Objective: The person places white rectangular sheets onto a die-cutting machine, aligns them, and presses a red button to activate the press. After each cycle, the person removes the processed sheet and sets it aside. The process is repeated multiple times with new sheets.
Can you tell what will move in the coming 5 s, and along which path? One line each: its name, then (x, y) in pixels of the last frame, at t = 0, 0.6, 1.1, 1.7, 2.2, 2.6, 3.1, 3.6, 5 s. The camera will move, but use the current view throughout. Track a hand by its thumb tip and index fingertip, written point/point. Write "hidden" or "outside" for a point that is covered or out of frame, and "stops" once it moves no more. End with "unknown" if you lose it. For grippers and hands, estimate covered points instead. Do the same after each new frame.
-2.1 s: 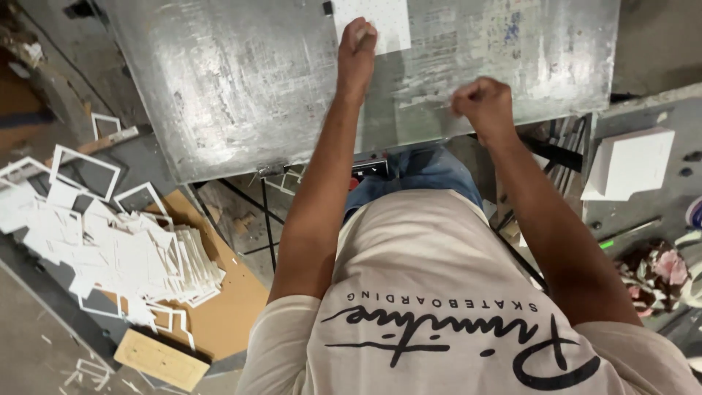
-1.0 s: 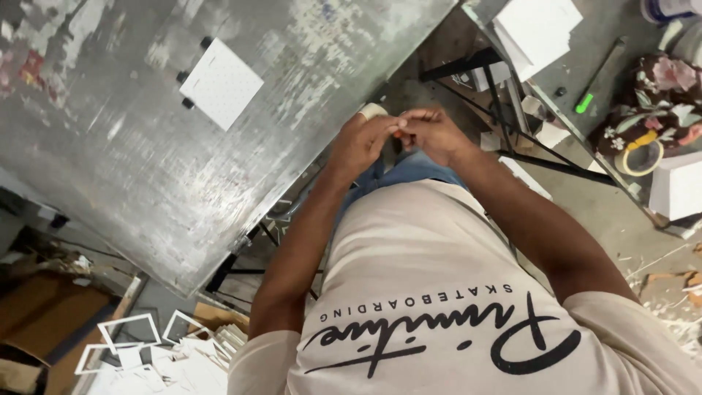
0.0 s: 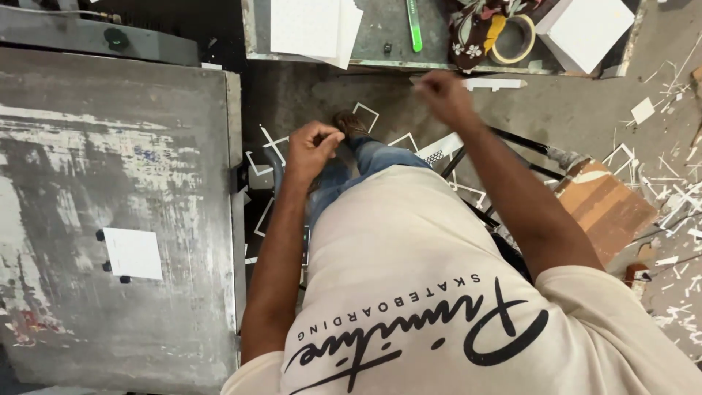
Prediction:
roll of masking tape: (511, 38) (512, 44) (443, 87) (277, 182) (250, 203) (251, 197) (262, 177) (322, 129) (424, 2)
small piece of masking tape: hidden hidden hidden hidden hidden hidden (265, 196) (270, 180) (227, 208)
left hand: (339, 134)/(339, 135) (339, 142)/(336, 142) (349, 142)/(344, 118) (285, 181)/(278, 174) (267, 202)/(258, 200) (264, 208)/(234, 194) (267, 199)/(261, 197) (267, 178)/(264, 179) (235, 211)/(197, 203)
right hand: (419, 88)/(422, 85) (510, 70)/(512, 61) (462, 98)/(460, 89) (300, 185)/(284, 170) (266, 200)/(255, 198) (262, 199)/(256, 197) (271, 191)/(266, 188) (320, 119)/(312, 120) (256, 167)/(243, 155)

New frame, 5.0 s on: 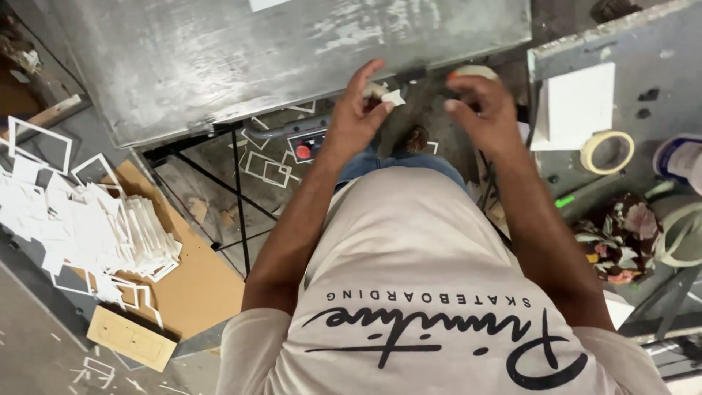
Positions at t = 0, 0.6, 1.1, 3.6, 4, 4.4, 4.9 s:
small piece of masking tape: (393, 98) (322, 62) (302, 6) (289, 9) (297, 15) stops
left hand: (391, 107)/(382, 60) (288, 65)/(264, 23) (245, 31)/outside (241, 29)/outside outside unknown
right hand: (451, 105)/(455, 85) (290, 52)/(285, 46) outside outside outside outside outside

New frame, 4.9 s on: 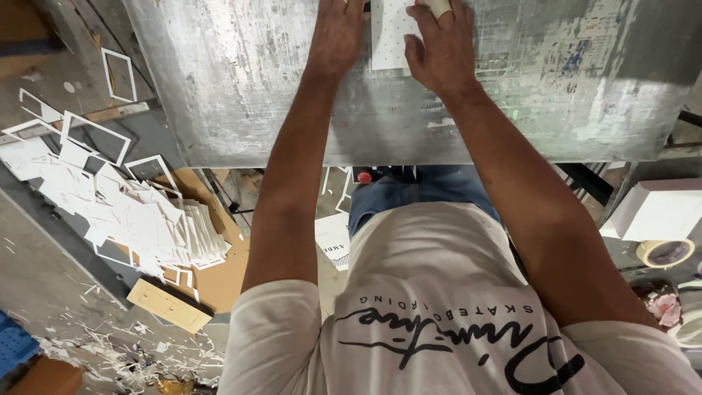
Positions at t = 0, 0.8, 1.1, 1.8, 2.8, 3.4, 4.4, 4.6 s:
left hand: (365, 13)/outside (378, 3)/outside (382, 1)/outside (386, 5)/outside outside outside (373, 1)/outside (373, 2)/outside
right hand: (413, 40)/(413, 13) (416, 39)/(417, 13) (419, 37)/(419, 6) (508, 80)/(520, 56) (533, 93)/(550, 74) (536, 88)/(554, 69) stops

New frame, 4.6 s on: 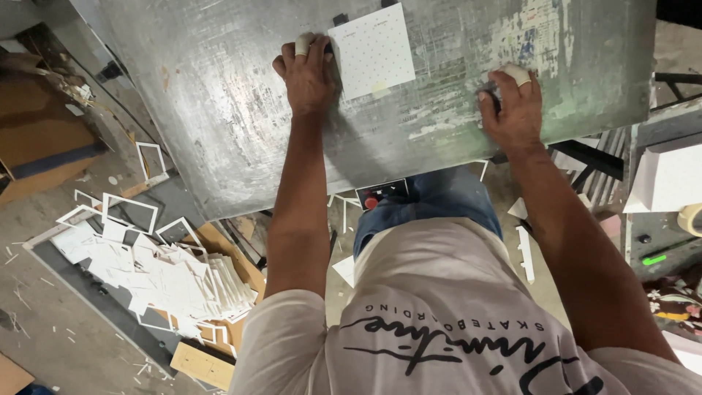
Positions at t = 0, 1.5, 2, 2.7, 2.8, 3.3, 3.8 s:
left hand: (326, 54)/(326, 39) (337, 63)/(317, 27) (368, 100)/(339, 58) (345, 94)/(332, 69) (338, 76)/(325, 55) (325, 39)/(303, 20) (315, 51)/(305, 31)
right hand: (482, 94)/(493, 74) (432, 115)/(435, 82) (444, 132)/(479, 70) (419, 129)/(418, 86) (426, 118)/(426, 78) (447, 81)/(453, 49) (439, 60)/(445, 36)

